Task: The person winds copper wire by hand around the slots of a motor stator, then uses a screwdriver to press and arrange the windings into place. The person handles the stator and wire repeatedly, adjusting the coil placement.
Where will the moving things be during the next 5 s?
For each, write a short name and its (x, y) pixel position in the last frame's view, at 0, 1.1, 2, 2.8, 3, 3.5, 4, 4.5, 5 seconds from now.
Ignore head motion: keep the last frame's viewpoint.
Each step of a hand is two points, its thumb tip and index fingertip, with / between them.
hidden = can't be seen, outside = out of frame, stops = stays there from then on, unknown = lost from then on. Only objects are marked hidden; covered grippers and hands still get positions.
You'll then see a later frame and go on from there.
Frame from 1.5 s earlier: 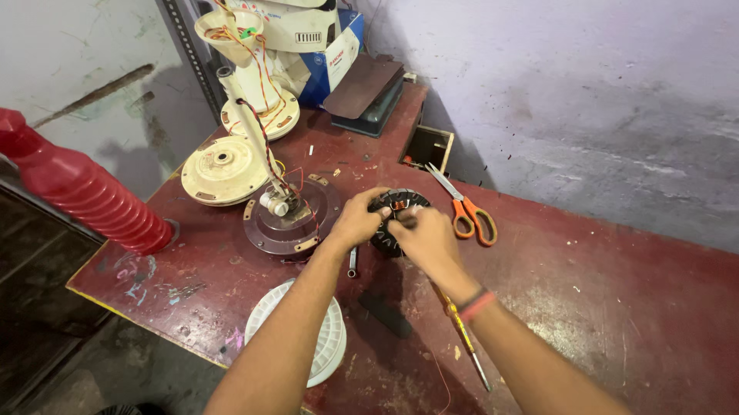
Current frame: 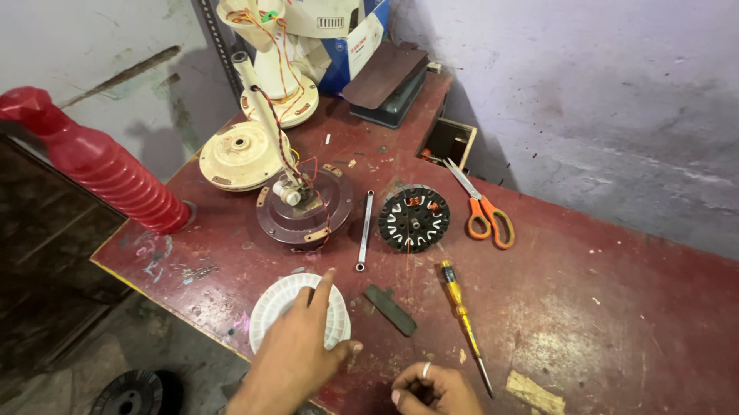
white spool of copper wire: (299, 322) (387, 254) (367, 335) (330, 291) (329, 308) (326, 321) stops
thin copper wire strand: (409, 256) hidden hidden hidden hidden (386, 252) (391, 266) (395, 280) (396, 272)
left hand: (357, 349)/(328, 264) (325, 238)/(325, 203) (337, 377)/(348, 303) (350, 271)/(352, 226) (347, 291)/(339, 246) (384, 289)/(343, 269) (400, 205)/(399, 184) (412, 227)/(428, 201) (411, 233)/(430, 215)
right hand: (395, 394)/(397, 391) (385, 322)/(371, 304) (433, 321)/(421, 316) (393, 253)/(380, 245) (390, 248)/(381, 241) (396, 251)/(393, 242) (409, 245)/(407, 235) (409, 242)/(407, 242) (420, 233)/(417, 228)

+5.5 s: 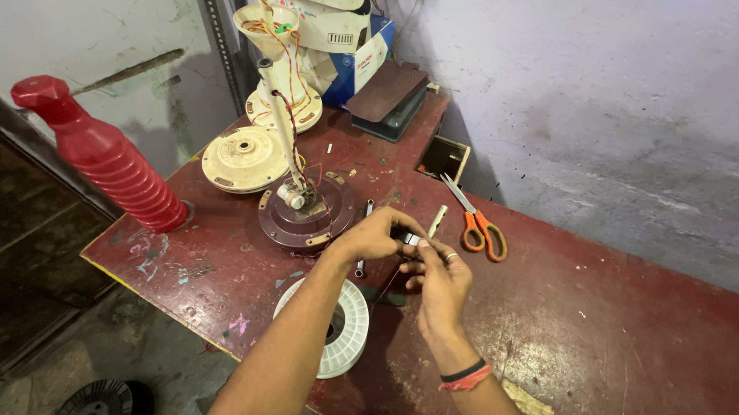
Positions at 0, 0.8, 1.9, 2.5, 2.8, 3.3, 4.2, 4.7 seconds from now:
black round motor stator: (411, 241) (422, 249) (413, 227) (416, 226) (415, 228) (422, 229) (424, 232) (429, 235)
thin copper wire strand: (390, 282) (403, 327) (403, 298) (402, 309) (409, 291) (399, 288) (406, 281) (389, 327)
left hand: (408, 250)/(424, 239) (403, 246)/(417, 233) (411, 217)/(415, 199) (404, 211)/(409, 192) (404, 213)/(410, 194) (410, 219)/(421, 199) (413, 221)/(424, 203) (417, 232)/(434, 216)
right hand: (425, 244)/(419, 241) (449, 280)/(444, 280) (440, 216)/(429, 220) (417, 230)/(415, 238) (415, 342)/(408, 345) (423, 236)/(416, 240) (410, 330)/(401, 334) (433, 237)/(415, 244)

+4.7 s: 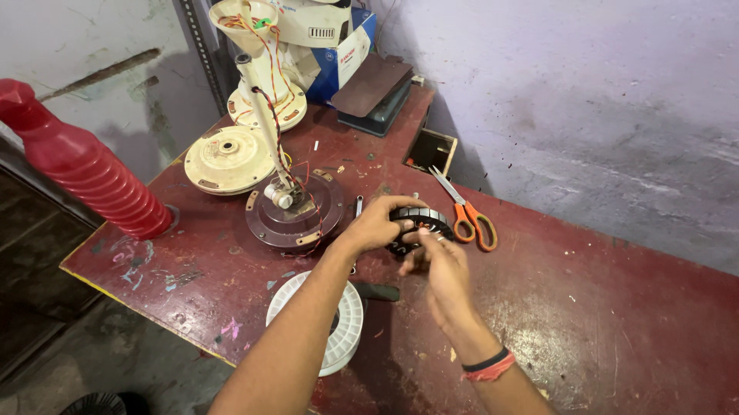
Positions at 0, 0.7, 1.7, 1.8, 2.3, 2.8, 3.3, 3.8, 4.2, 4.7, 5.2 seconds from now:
black round motor stator: (420, 228) (419, 229) (414, 226) (412, 225) (404, 219) (407, 223) (415, 227) (414, 228) (413, 226) (418, 229) (415, 232)
thin copper wire strand: (385, 323) (422, 275) (420, 324) (408, 343) (408, 299) (408, 261) (401, 280) (410, 276) (397, 273) (398, 291) (407, 271)
left hand: (408, 226)/(424, 209) (415, 232)/(425, 215) (404, 217)/(413, 200) (403, 215)/(408, 196) (395, 205)/(400, 188) (404, 204)/(404, 188) (412, 213)/(417, 196) (412, 215)/(417, 197) (407, 212)/(416, 195) (409, 224)/(425, 207) (409, 224)/(418, 209)
right hand: (424, 230)/(406, 238) (427, 225)/(416, 228) (439, 271)/(427, 266) (426, 290)/(413, 284) (415, 203)/(406, 209) (420, 277)/(411, 286) (424, 276)/(409, 277) (416, 297)/(409, 303) (410, 352)/(401, 361) (410, 245)/(405, 245) (435, 210)/(429, 208)

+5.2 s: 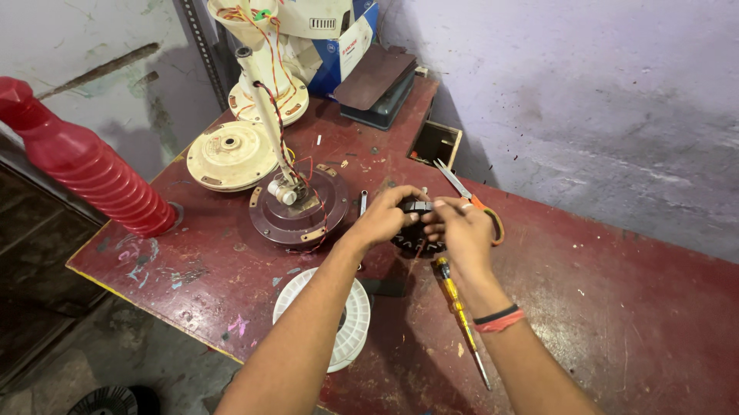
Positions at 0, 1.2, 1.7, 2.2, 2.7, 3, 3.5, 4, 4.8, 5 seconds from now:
black round motor stator: (420, 226) (429, 230) (415, 218) (410, 214) (414, 220) (416, 220) (419, 221) (424, 223) (415, 219) (414, 219)
thin copper wire strand: (412, 265) (420, 326) (399, 318) (403, 322) (416, 275) (415, 284) (414, 300) (421, 282) (413, 282) (413, 282)
left hand: (414, 218)/(423, 203) (419, 220)/(429, 205) (404, 203)/(406, 184) (410, 199)/(407, 194) (412, 202)/(406, 193) (416, 203)/(411, 189) (421, 211)/(421, 200) (425, 210)/(423, 195) (410, 212)/(410, 192) (405, 212)/(408, 190)
right hand: (441, 204)/(434, 202) (456, 263)/(444, 262) (433, 266)/(414, 271) (413, 204)/(411, 209) (436, 300)/(427, 318) (441, 349)/(415, 364) (421, 222)/(417, 223) (428, 375)/(416, 380) (461, 340)/(476, 319) (446, 305)/(457, 298)

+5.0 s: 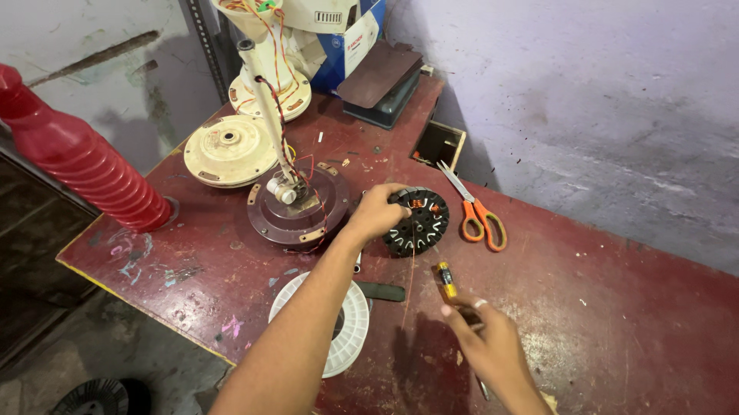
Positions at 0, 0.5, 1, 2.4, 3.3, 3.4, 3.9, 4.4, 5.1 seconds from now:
black round motor stator: (415, 221) (421, 224) (418, 228) (408, 219) (411, 219) (408, 219) (412, 222) (430, 219) (430, 219)
white spool of copper wire: (320, 323) (320, 323) (320, 323) (320, 323) (320, 323) (320, 323) (320, 323) (320, 323) (315, 300)
thin copper wire strand: (410, 282) (408, 300) (424, 267) (414, 340) (386, 278) (386, 280) (409, 282) hidden hidden
left hand: (406, 213)/(409, 191) (408, 219)/(425, 198) (411, 221)/(429, 194) (403, 201)/(409, 185) (401, 198)/(410, 181) (400, 200)/(408, 182) (400, 202)/(407, 185) (373, 204)/(372, 183) (334, 331)/(341, 266)
right hand: (445, 310)/(455, 303) (413, 245)/(408, 243) (433, 206)/(427, 202) (409, 209)/(415, 220) (400, 220)/(403, 222) (403, 210)/(400, 218) outside (387, 410)/(388, 392) outside

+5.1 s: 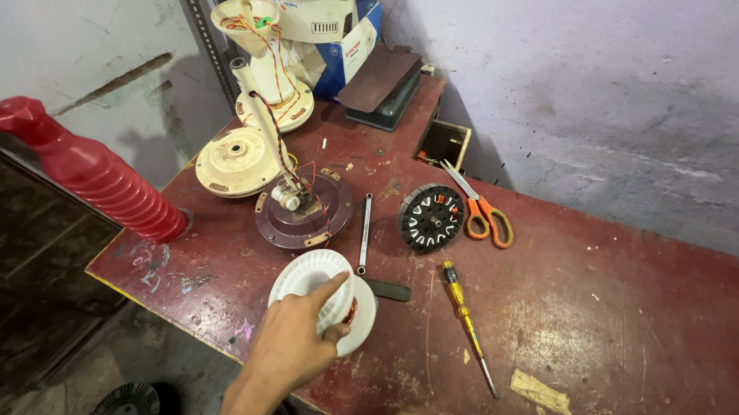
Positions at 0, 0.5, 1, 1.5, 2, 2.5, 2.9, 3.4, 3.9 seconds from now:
white spool of copper wire: (322, 302) (341, 310) (288, 303) (292, 328) stops
thin copper wire strand: hidden hidden (371, 293) (405, 266) (434, 243) (421, 235) (408, 331) (380, 318) (399, 290)
left hand: (342, 331)/(347, 269) (249, 358)/(277, 261) (320, 344)/(334, 294) (369, 286)/(350, 244) (432, 200)/(427, 174) (411, 210)/(417, 192) (421, 221)/(434, 203) (424, 225)/(437, 209) (420, 229)/(441, 212)
right hand: outside (437, 300)/(431, 298) (410, 286)/(401, 281) (410, 295)/(403, 279) (462, 320)/(454, 300) (424, 256)/(432, 250) (426, 235)/(426, 234) (453, 217)/(450, 206) (471, 214)/(478, 205)

